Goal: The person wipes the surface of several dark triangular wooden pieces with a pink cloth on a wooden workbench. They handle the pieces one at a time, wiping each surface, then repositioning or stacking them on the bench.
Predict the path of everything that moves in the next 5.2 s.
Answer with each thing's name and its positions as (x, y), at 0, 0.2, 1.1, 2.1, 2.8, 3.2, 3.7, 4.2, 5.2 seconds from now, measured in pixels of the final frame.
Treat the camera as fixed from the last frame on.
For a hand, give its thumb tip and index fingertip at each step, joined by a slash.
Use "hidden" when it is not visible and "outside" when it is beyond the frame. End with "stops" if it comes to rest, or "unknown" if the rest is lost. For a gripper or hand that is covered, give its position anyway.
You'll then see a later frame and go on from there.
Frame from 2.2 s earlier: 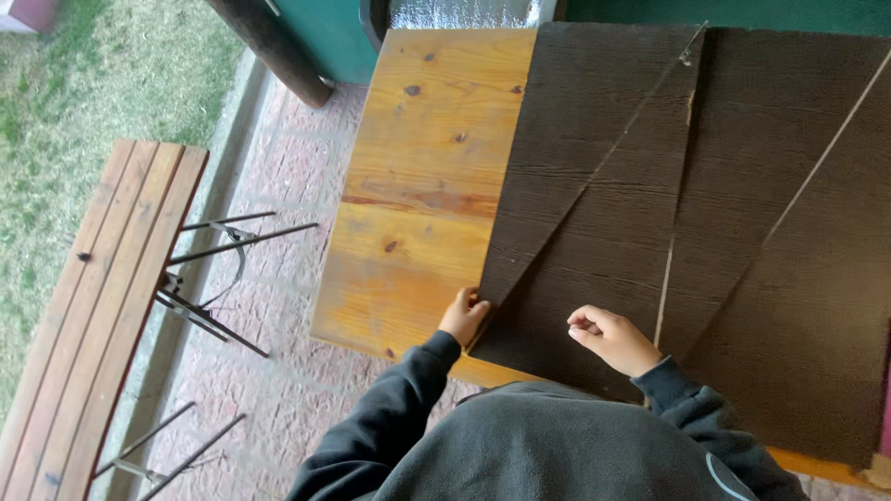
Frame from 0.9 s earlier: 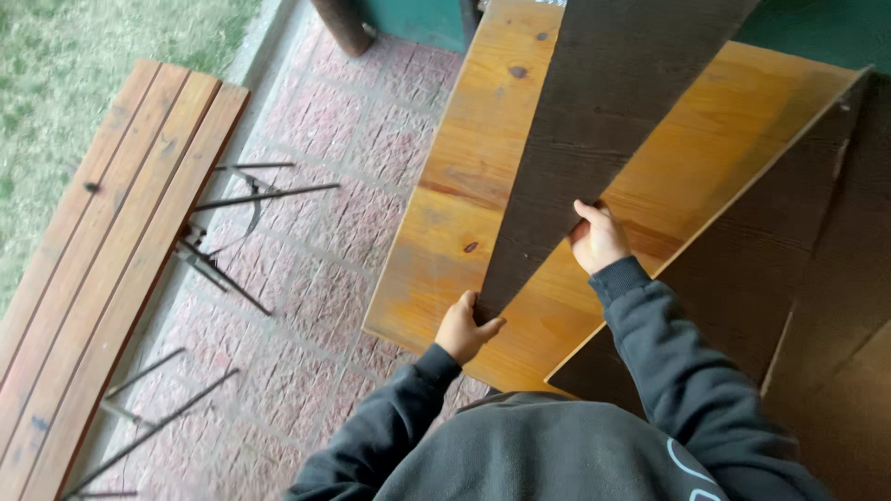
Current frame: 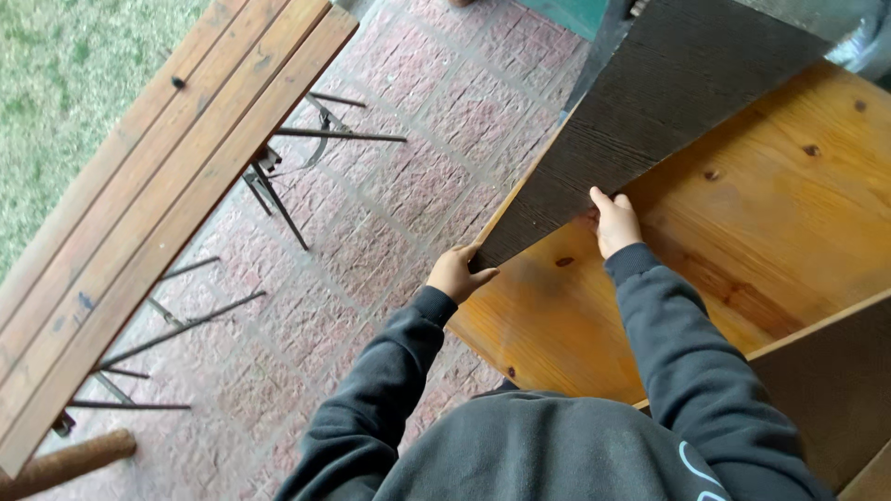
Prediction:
dark triangular wooden board: (828, 404) (828, 404) (828, 404) (828, 404) (794, 394) (825, 418) (807, 406) (669, 305) (630, 264)
left hand: (497, 272)/(483, 252) (495, 269)/(480, 243) (522, 275)/(514, 230) (689, 383)/(703, 358) (691, 359)/(682, 339) (745, 374)/(712, 351) (687, 343)/(669, 340) (589, 266)/(578, 266) (552, 234)/(549, 228)
right hand: (597, 189)/(606, 195) (588, 188)/(597, 200) (614, 227)/(611, 233) (833, 479)/(835, 476) (790, 482)/(847, 462) (801, 492)/(856, 469) (837, 481)/(870, 460) (689, 373)/(690, 353) (645, 332)/(647, 319)

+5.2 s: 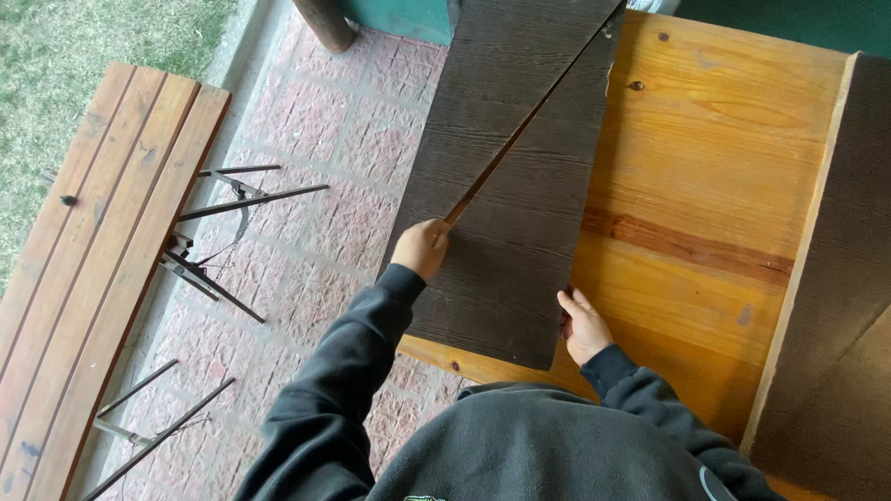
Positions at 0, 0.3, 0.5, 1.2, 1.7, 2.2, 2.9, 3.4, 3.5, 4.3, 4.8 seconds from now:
dark triangular wooden board: (856, 230) (856, 230) (856, 230) (856, 230) (856, 230) (856, 230) (856, 230) (856, 230) (856, 230) outside (880, 194)
left hand: (445, 231)/(445, 226) (413, 222)/(417, 208) (433, 240)/(410, 205) (427, 240)/(411, 209) (422, 239)/(411, 208) (473, 247)/(464, 210) (694, 335)/(713, 330) (715, 366)/(714, 351) (726, 372)/(719, 356) (852, 426)/(847, 400) (798, 421)/(781, 387)
right hand: (559, 289)/(560, 277) (552, 290)/(554, 278) (546, 296)/(565, 269) (537, 303)/(561, 267) (548, 290)/(560, 251) (614, 305)/(611, 292) (813, 405)/(804, 391) (835, 425)/(818, 410) (833, 426)/(818, 411) outside outside/(881, 283)

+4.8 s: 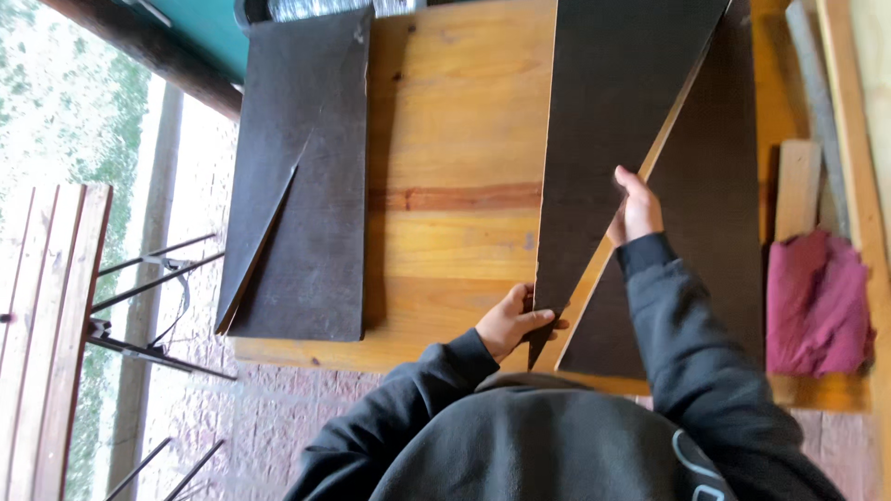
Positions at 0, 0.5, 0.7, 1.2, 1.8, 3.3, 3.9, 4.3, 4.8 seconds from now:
dark triangular wooden board: (610, 100) (504, 98) (427, 97) (271, 114) (281, 100) (271, 115) stops
left hand: (553, 316)/(547, 293) (431, 323)/(431, 297) (352, 321)/(346, 291) (238, 306)/(211, 284) (239, 294)/(216, 274) (245, 263)/(255, 239) (452, 281)/(474, 271) (564, 308)/(577, 303) (584, 325)/(591, 302)
right hand: (616, 175)/(618, 176) (489, 173)/(497, 160) (413, 184)/(426, 169) (273, 175)/(282, 157) (266, 179)/(276, 166) (343, 188)/(337, 202) (558, 231)/(529, 235) (676, 269)/(652, 270) (737, 320)/(744, 317)

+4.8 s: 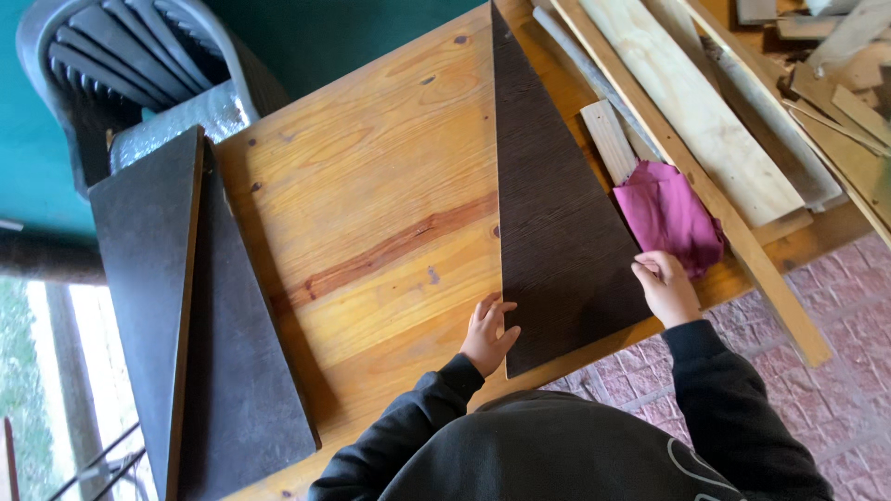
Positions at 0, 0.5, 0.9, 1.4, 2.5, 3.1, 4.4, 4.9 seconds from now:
dark triangular wooden board: (554, 230) (554, 228) (559, 226) (557, 230) (523, 239) (355, 301) (256, 355) (256, 355)
left hand: (517, 328)/(514, 306) (509, 329)/(503, 302) (486, 327)/(476, 292) (517, 314)/(498, 293) (461, 327)/(458, 305) (307, 405)/(300, 388) (208, 466)/(203, 446) (174, 459)/(146, 446)
right hand: (633, 263)/(638, 257) (622, 276)/(640, 258) (637, 254)/(641, 255) (625, 260)/(635, 253) (600, 266)/(593, 254) (430, 319)/(446, 312) (326, 378)/(345, 362) (322, 380)/(349, 360)

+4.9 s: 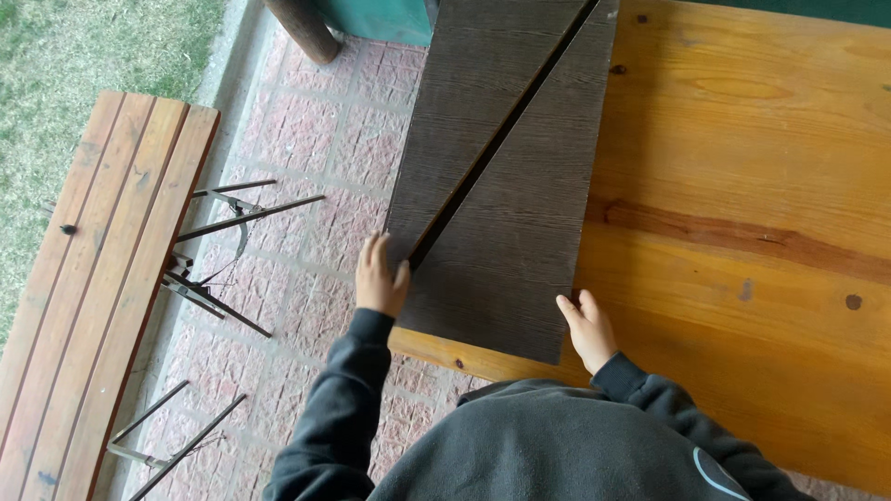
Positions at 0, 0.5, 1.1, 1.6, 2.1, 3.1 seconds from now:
left hand: (403, 266)/(397, 240) (411, 264)/(379, 233) (420, 272)/(404, 240) (573, 312)/(583, 298) (757, 401)/(769, 392) (699, 357)/(703, 360)
right hand: (562, 297)/(578, 293) (536, 301)/(554, 305) (546, 304)/(558, 290) (642, 354)/(637, 345) (810, 421)/(800, 411) (837, 418)/(805, 408)

